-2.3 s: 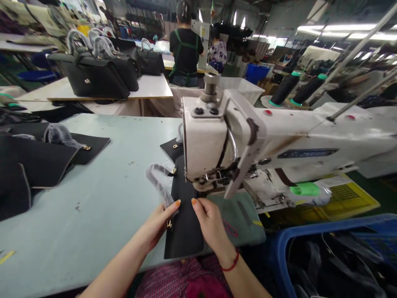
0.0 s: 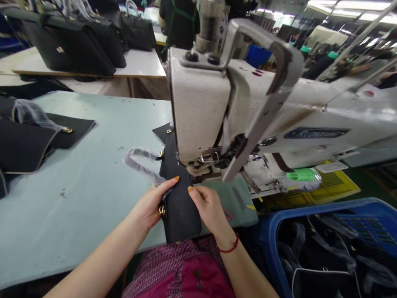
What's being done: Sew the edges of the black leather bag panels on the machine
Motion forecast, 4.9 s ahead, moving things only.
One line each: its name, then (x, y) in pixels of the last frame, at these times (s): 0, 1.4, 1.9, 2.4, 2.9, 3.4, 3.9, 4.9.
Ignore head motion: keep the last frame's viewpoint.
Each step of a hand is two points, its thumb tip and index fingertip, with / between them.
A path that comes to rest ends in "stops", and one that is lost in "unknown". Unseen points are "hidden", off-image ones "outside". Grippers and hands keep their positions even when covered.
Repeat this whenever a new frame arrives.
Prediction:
black leather bag panel with wrapped handle: (179, 190) (179, 185) (180, 189) (180, 190) (176, 184) (177, 179) (170, 178) (174, 181)
left hand: (180, 183)/(182, 181) (177, 176)/(180, 171) (185, 188)/(183, 180) (186, 188)/(186, 182) (184, 184)/(184, 179) (176, 169)/(178, 164) (157, 161)/(163, 161) (183, 199)/(191, 200)
right hand: (190, 188)/(195, 204) (197, 186)/(202, 198) (205, 177)/(206, 184) (205, 177)/(204, 182) (203, 177)/(203, 186) (196, 178)/(199, 193) (193, 196)/(186, 201) (194, 201)/(189, 219)

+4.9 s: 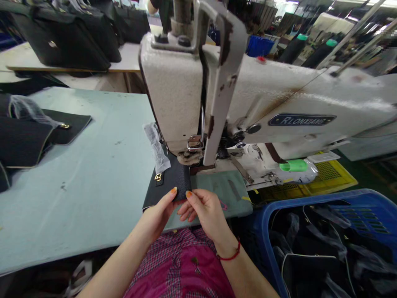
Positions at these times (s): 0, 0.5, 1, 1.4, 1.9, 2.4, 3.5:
black leather bag panel with wrapped handle: (169, 172) (167, 171) (164, 169) (159, 161) (155, 156) (151, 165) (142, 187)
left hand: (177, 189)/(186, 191) (181, 193)/(180, 204) (181, 182)/(181, 190) (180, 170)/(178, 180) (179, 167)/(173, 176) unknown
right hand: (187, 191)/(183, 208) (187, 192)/(186, 204) (187, 180)/(185, 193) (187, 176)/(181, 184) (183, 203)/(178, 207) (185, 202)/(182, 206) (183, 172)/(192, 187)

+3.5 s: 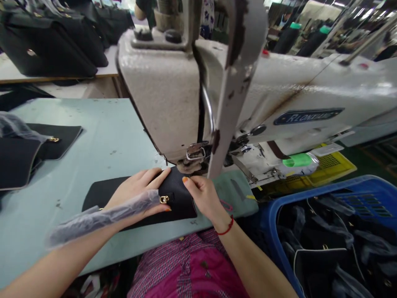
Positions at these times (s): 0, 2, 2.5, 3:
black leather bag panel with wrapped handle: (143, 199) (132, 184) (121, 189) (117, 189)
right hand: (184, 179)/(195, 193) (187, 171)/(181, 187) (187, 170)/(179, 183) (188, 195)/(181, 211)

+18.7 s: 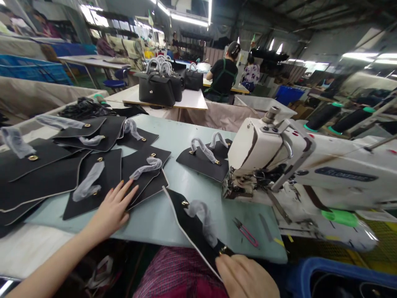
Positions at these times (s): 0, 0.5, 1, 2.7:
black leather bag panel with wrapped handle: hidden (184, 243) (189, 257) (196, 238)
left hand: (126, 210)/(139, 190) (146, 251)/(148, 249) outside unknown

